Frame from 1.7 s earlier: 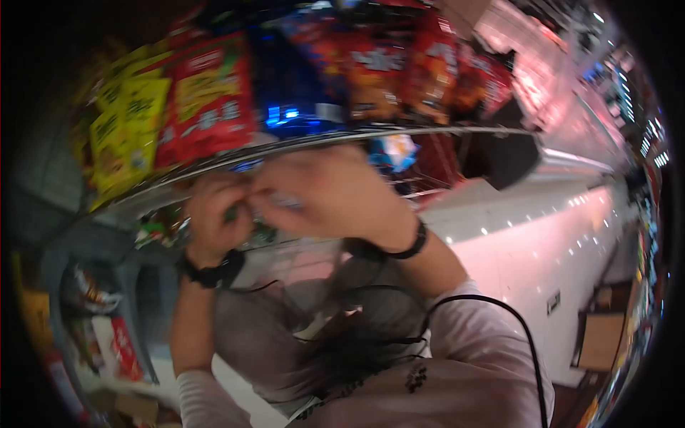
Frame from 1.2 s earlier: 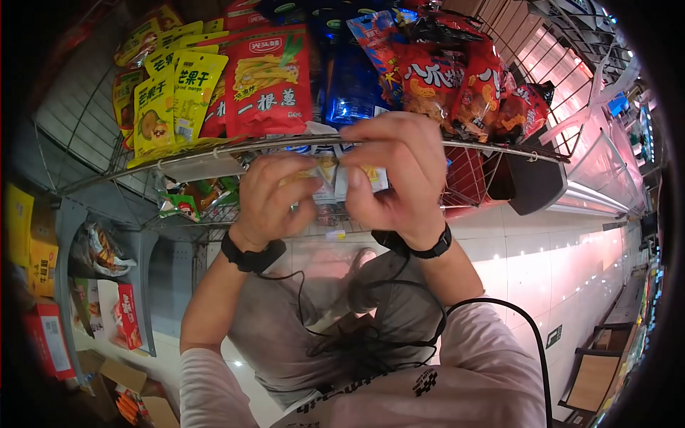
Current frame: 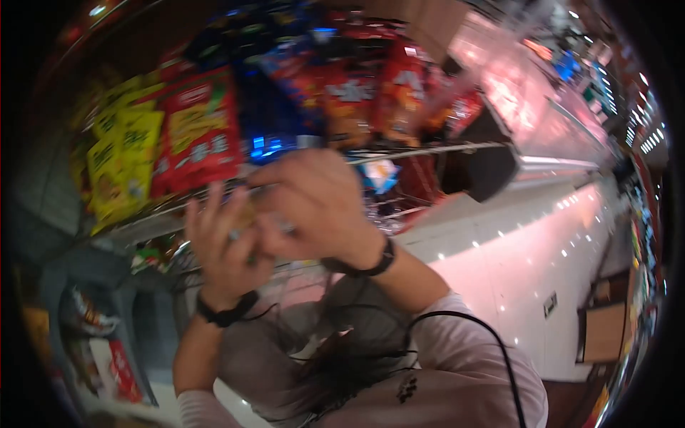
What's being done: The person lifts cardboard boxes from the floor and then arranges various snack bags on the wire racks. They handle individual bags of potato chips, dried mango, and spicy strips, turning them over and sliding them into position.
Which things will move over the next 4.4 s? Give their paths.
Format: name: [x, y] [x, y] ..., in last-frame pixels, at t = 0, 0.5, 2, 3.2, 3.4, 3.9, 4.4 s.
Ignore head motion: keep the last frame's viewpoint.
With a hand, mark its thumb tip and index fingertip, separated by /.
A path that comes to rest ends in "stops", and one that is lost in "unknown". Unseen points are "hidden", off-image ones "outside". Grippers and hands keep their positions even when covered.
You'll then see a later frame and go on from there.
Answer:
green bag of orange spicy strips: hidden hidden hidden [225, 198] [230, 199] [252, 200] [254, 198]
left hand: [260, 235]/[254, 224] [260, 229]/[255, 218] [200, 200]/[191, 188] [231, 198]/[215, 183] [237, 206]/[214, 183] [261, 229]/[243, 197] [198, 236]/[179, 213]
right hand: [266, 212]/[274, 207] [262, 211]/[267, 205] [263, 215]/[269, 214] [249, 213]/[250, 187] [245, 197]/[255, 176] [245, 207]/[251, 190] [264, 179]/[267, 177]

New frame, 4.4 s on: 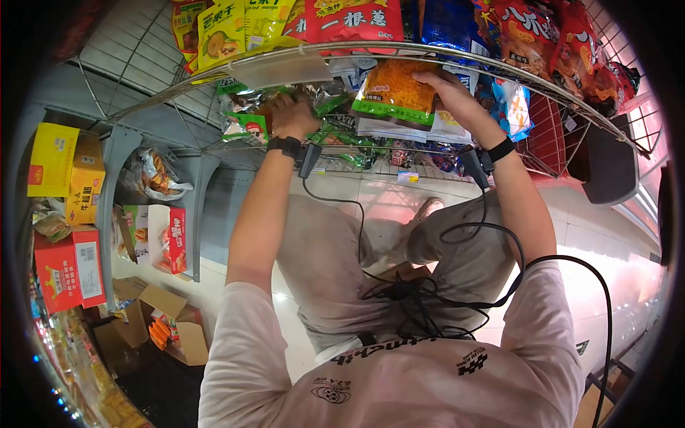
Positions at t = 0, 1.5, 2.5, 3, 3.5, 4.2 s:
green bag of orange spicy strips: [396, 90] [402, 82] [420, 69] [405, 83] [405, 91] [412, 83]
green bag of orange spicy strips: [273, 107] [309, 86] [372, 81] [368, 82] [357, 77] [326, 73]
left hand: [312, 116]/[295, 90] [296, 68]/[298, 63] [338, 69]/[355, 68] [351, 86]/[371, 104] [341, 80]/[354, 83] [310, 74]/[315, 69]
right hand: [415, 72]/[414, 74] [422, 66]/[406, 69] [448, 52]/[425, 52] [426, 69]/[414, 73] [423, 73]/[411, 75] [430, 67]/[413, 69]

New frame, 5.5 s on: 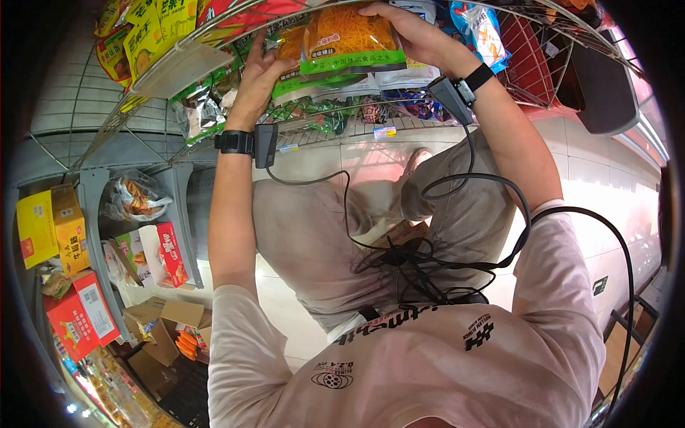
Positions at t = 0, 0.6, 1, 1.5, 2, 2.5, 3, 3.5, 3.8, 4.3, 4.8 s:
green bag of orange spicy strips: [351, 36] [352, 44] [350, 44] [345, 53] [337, 58] [335, 60] [334, 61] [333, 60] [334, 60] [336, 64] [338, 65]
left hand: [293, 62]/[268, 32] [305, 74]/[290, 35] [300, 67]/[298, 39] [312, 58]/[294, 40] [330, 59]/[305, 39] [330, 58]/[300, 40] [330, 56]/[303, 41] [327, 57]/[303, 40] [325, 56]/[308, 38] [325, 59]/[311, 38] [339, 76]/[331, 47]
right hand: [362, 10]/[344, 18] [356, 21]/[353, 25] [353, 27]/[350, 27] [347, 41]/[344, 35] [344, 55]/[345, 45] [344, 56]/[345, 47] [342, 55]/[348, 51] [341, 55]/[348, 44] [340, 48]/[338, 39] [341, 46]/[337, 36] [345, 53]/[341, 42]

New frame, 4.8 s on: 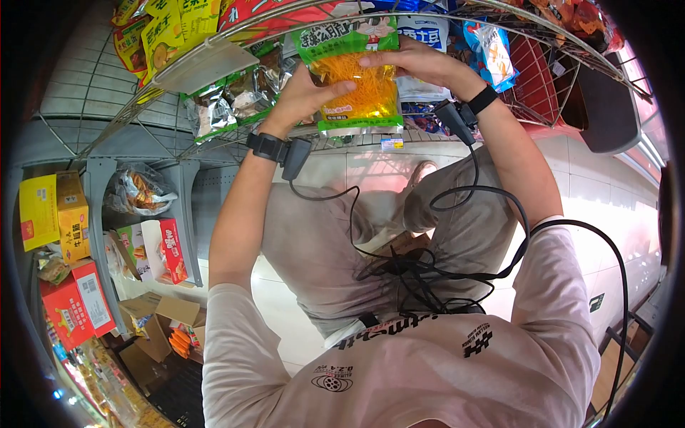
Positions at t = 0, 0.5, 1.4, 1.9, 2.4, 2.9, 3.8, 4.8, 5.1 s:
left hand: [355, 87]/[348, 57] [355, 88]/[349, 59] [358, 95]/[350, 62] [363, 103]/[352, 64] unknown
right hand: [363, 64]/[358, 53] [360, 65]/[356, 56] [372, 80]/[363, 66] [382, 91]/[369, 74] stops

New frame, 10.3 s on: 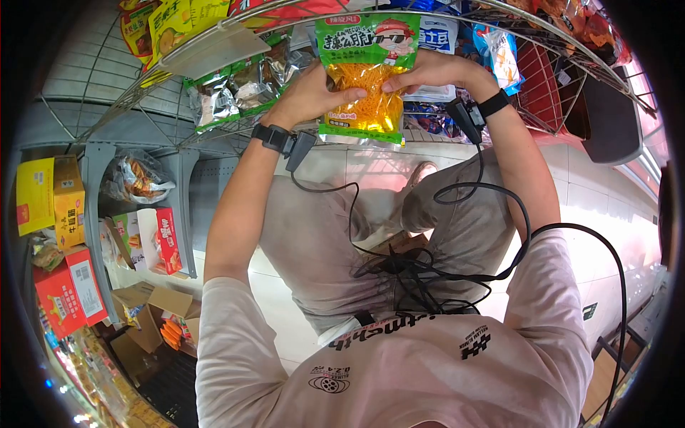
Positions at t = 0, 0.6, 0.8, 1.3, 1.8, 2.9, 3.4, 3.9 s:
green bag of orange spicy strips: [365, 78] [364, 81] [362, 79] [357, 70] [312, 61] [300, 56] [283, 69] [290, 75]
left hand: [363, 96]/[348, 60] [365, 90]/[353, 63] [359, 82]/[353, 63] [349, 69]/[343, 53] [306, 52]/[291, 46] [291, 51]/[265, 48] [272, 61]/[251, 65] [283, 67]/[265, 64]
right hand: [384, 90]/[377, 76] [381, 86]/[382, 78] [380, 84]/[380, 74] [369, 72]/[373, 61] [380, 85]/[384, 68] [389, 84]/[390, 75] [391, 85]/[390, 79] [385, 88]/[389, 84]

